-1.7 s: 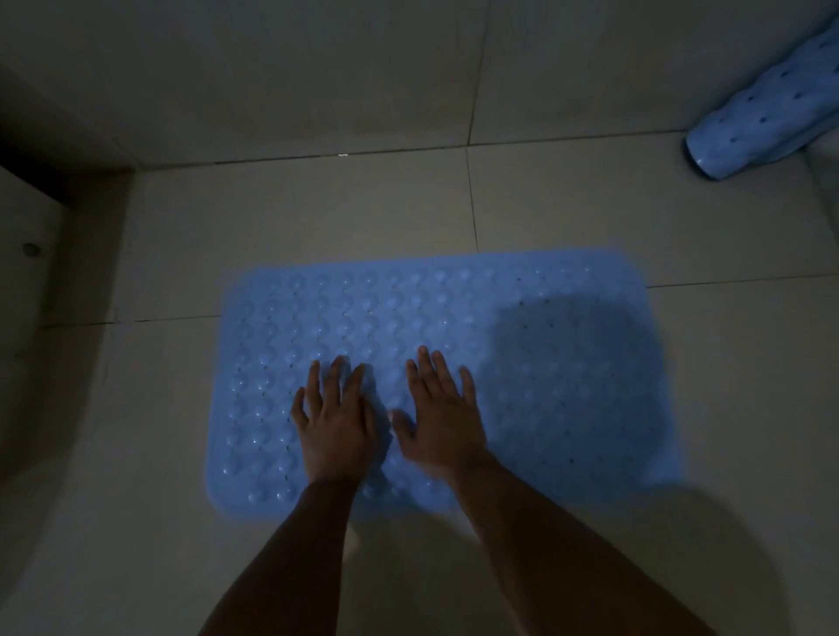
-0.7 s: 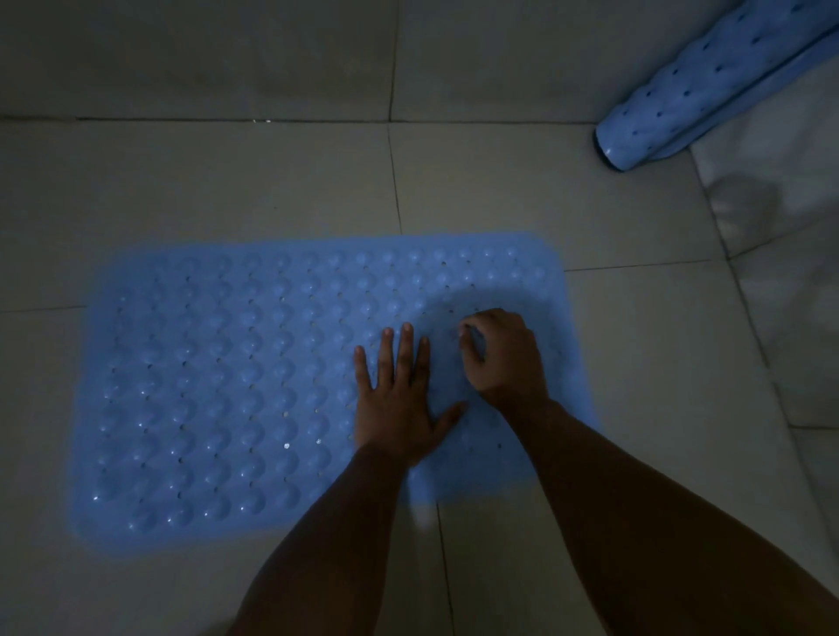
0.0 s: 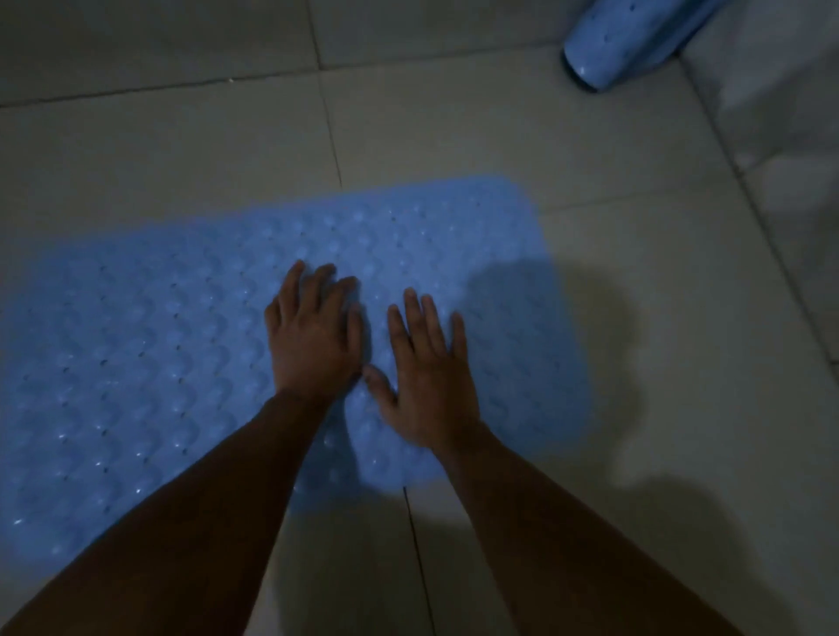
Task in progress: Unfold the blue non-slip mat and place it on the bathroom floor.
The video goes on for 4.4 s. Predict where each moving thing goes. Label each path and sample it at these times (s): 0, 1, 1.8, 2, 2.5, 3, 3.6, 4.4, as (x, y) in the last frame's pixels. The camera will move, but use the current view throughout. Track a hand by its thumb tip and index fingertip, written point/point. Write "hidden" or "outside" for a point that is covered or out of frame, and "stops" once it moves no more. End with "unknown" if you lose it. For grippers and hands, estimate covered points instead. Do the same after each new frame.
left hand: (351, 311)/(345, 287) (497, 347)/(475, 297) (504, 332)/(481, 295) (478, 332)/(468, 289) (414, 344)/(414, 313) (459, 384)/(457, 348) (528, 426)/(492, 352) (298, 414)/(299, 371)
right hand: (372, 367)/(399, 313) (520, 268)/(502, 263) (525, 296)/(520, 291) (501, 358)/(516, 313) (487, 374)/(521, 316) (511, 312)/(523, 321) (527, 297)/(534, 292) (328, 420)/(354, 366)

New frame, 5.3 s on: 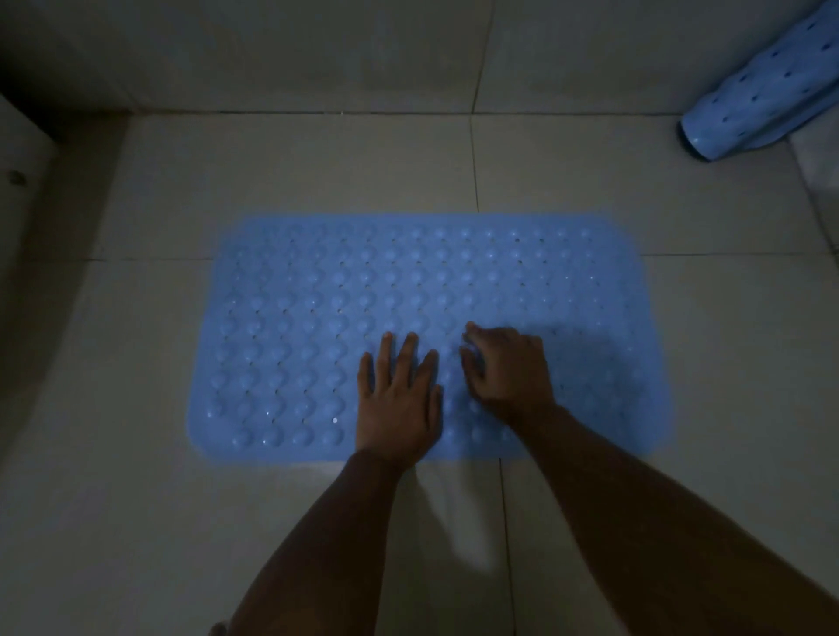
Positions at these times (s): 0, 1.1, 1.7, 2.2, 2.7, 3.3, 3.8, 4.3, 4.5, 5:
left hand: (436, 389)/(428, 356) (379, 378)/(382, 348) (294, 378)/(283, 347) (310, 372)/(300, 344) (373, 389)/(347, 338) (291, 349)/(292, 318) (205, 374)/(200, 343) (199, 366)/(196, 341) (256, 369)/(242, 334) (298, 390)/(255, 340)
right hand: (465, 351)/(470, 336) (430, 321)/(429, 311) (324, 395)/(353, 351) (337, 343)/(357, 345) (378, 315)/(386, 323) (318, 283)/(335, 301) (232, 410)/(264, 354) (234, 368)/(254, 354) (260, 334)/(260, 330) (415, 282)/(411, 279)

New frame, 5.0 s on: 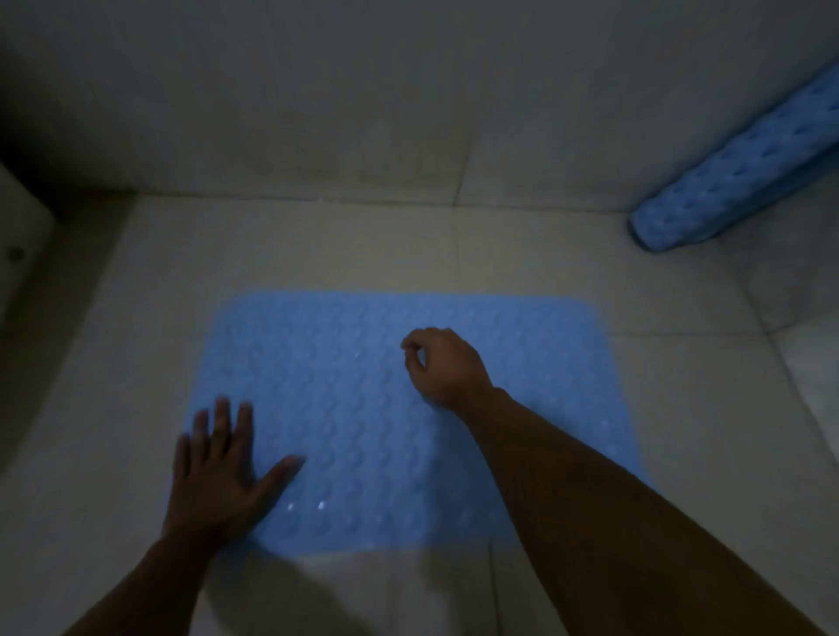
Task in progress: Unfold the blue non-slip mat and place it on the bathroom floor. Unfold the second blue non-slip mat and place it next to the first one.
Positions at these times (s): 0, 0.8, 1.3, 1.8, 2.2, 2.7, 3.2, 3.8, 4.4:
blue non-slip bath mat: (747, 168) outside outside (820, 139) (596, 131) (408, 155) (396, 151) (484, 386) outside
left hand: (289, 467)/(245, 413) (812, 149)/(811, 103) (753, 157)/(760, 108) (763, 116)/outside (616, 54)/outside (402, 71)/(381, 66) (294, 61)/(267, 89) (141, 41)/(30, 11) (285, 623)/(204, 596)
right hand: (409, 358)/(403, 353) outside outside (773, 118)/(777, 95) (629, 44)/outside (529, 127)/(545, 74) (595, 165)/(607, 160) outside/(834, 196) outside/(772, 613)

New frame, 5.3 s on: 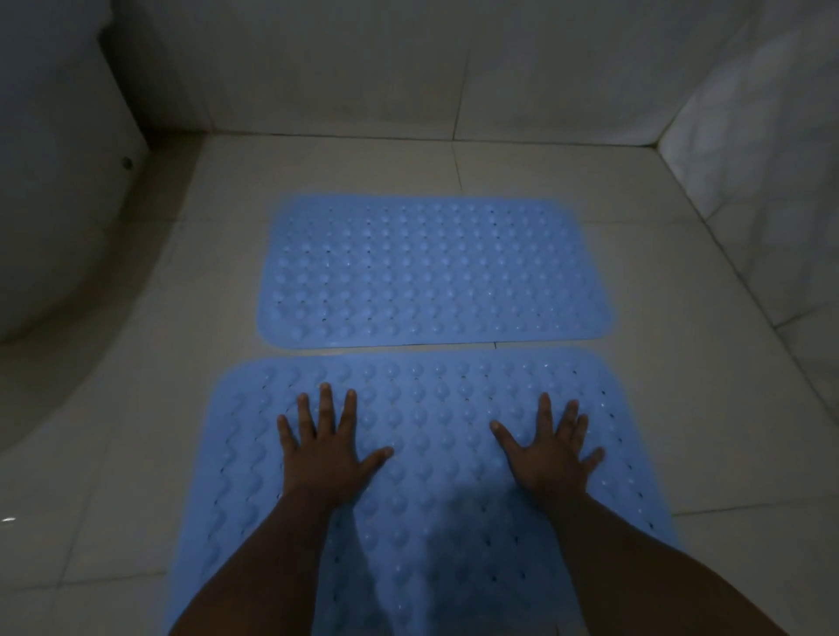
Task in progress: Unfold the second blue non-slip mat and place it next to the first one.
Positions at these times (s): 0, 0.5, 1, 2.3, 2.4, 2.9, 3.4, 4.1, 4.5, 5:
blue non-slip bath mat: (426, 485) (433, 472) (454, 471) (455, 457) stops
left hand: (389, 445)/(346, 389) (403, 434)/(359, 378) (420, 435)/(376, 378) (308, 368)/(299, 362) (290, 358)/(291, 365) (282, 377)/(270, 355) (325, 382)/(310, 361) (431, 397)/(406, 361) (408, 363)/(400, 341) (401, 368)/(392, 342)
right hand: (498, 421)/(549, 396) (505, 410)/(558, 382) (517, 409)/(574, 382) (355, 382)/(360, 356) (338, 394)/(346, 360) (307, 407)/(340, 364) (358, 347)/(359, 337) (465, 342)/(462, 342) (443, 364)/(449, 349) (422, 388)/(447, 351)

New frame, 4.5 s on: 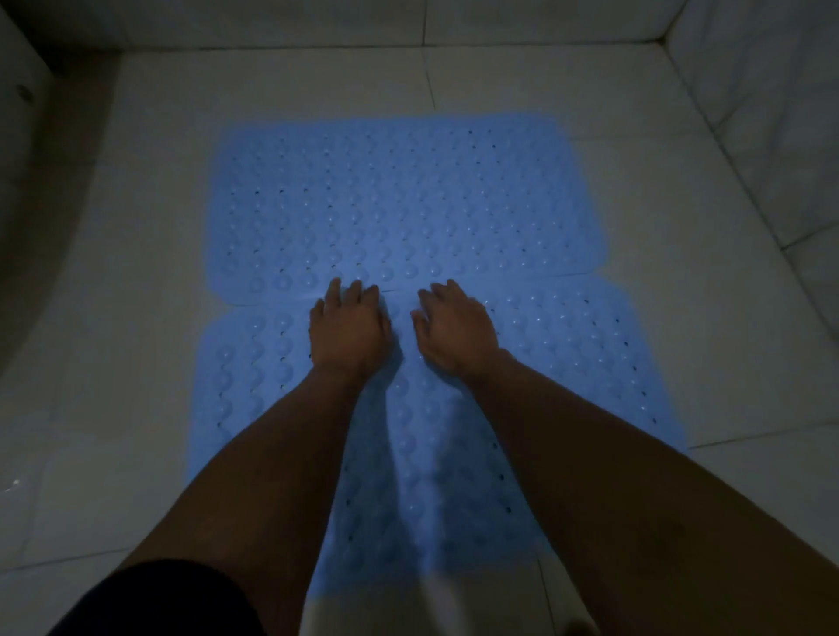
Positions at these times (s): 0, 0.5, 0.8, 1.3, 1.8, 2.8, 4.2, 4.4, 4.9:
left hand: (378, 313)/(369, 288) (371, 318)/(360, 290) (368, 314)/(356, 289) (499, 339)/(479, 305) (510, 340)/(481, 304) (481, 316)/(466, 294) (561, 305)/(552, 279) (550, 320)/(540, 292) (539, 328)/(523, 302)
right hand: (417, 311)/(424, 295) (396, 339)/(423, 296) (398, 326)/(420, 292) (523, 271)/(519, 265) (528, 298)/(529, 292) (502, 331)/(521, 299) (584, 318)/(595, 288) (570, 330)/(593, 291) (569, 331)/(592, 294)

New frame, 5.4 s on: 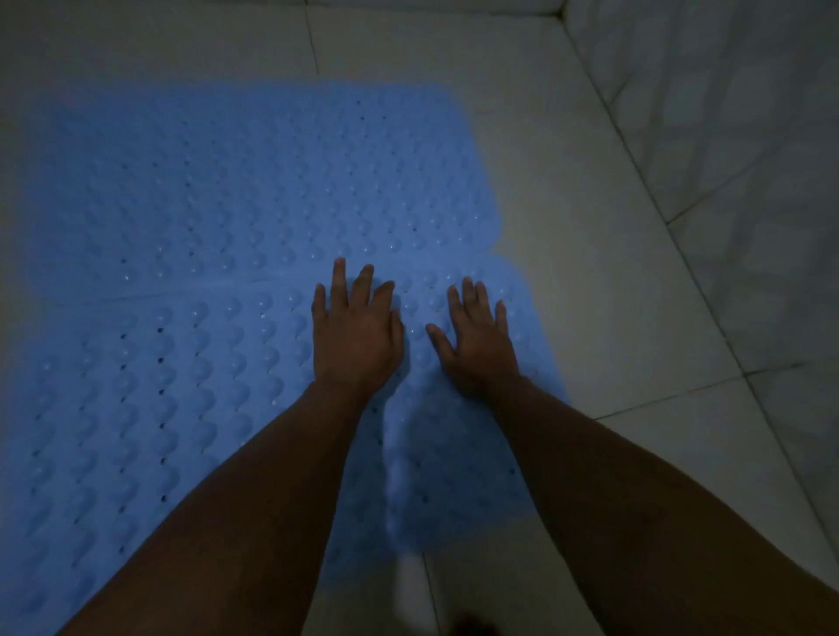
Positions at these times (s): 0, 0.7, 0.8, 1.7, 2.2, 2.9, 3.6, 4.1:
left hand: (393, 312)/(384, 284) (414, 329)/(400, 299) (452, 336)/(438, 301) (379, 312)/(374, 292) (322, 349)/(315, 310) (373, 364)/(357, 326) (395, 363)/(364, 319) (233, 361)/(229, 327)
right hand: (431, 329)/(454, 294) (461, 291)/(460, 287) (477, 272)/(466, 266) (425, 311)/(422, 294) (346, 361)/(378, 311) (370, 271)/(373, 272) (394, 278)/(393, 283) (273, 385)/(305, 334)

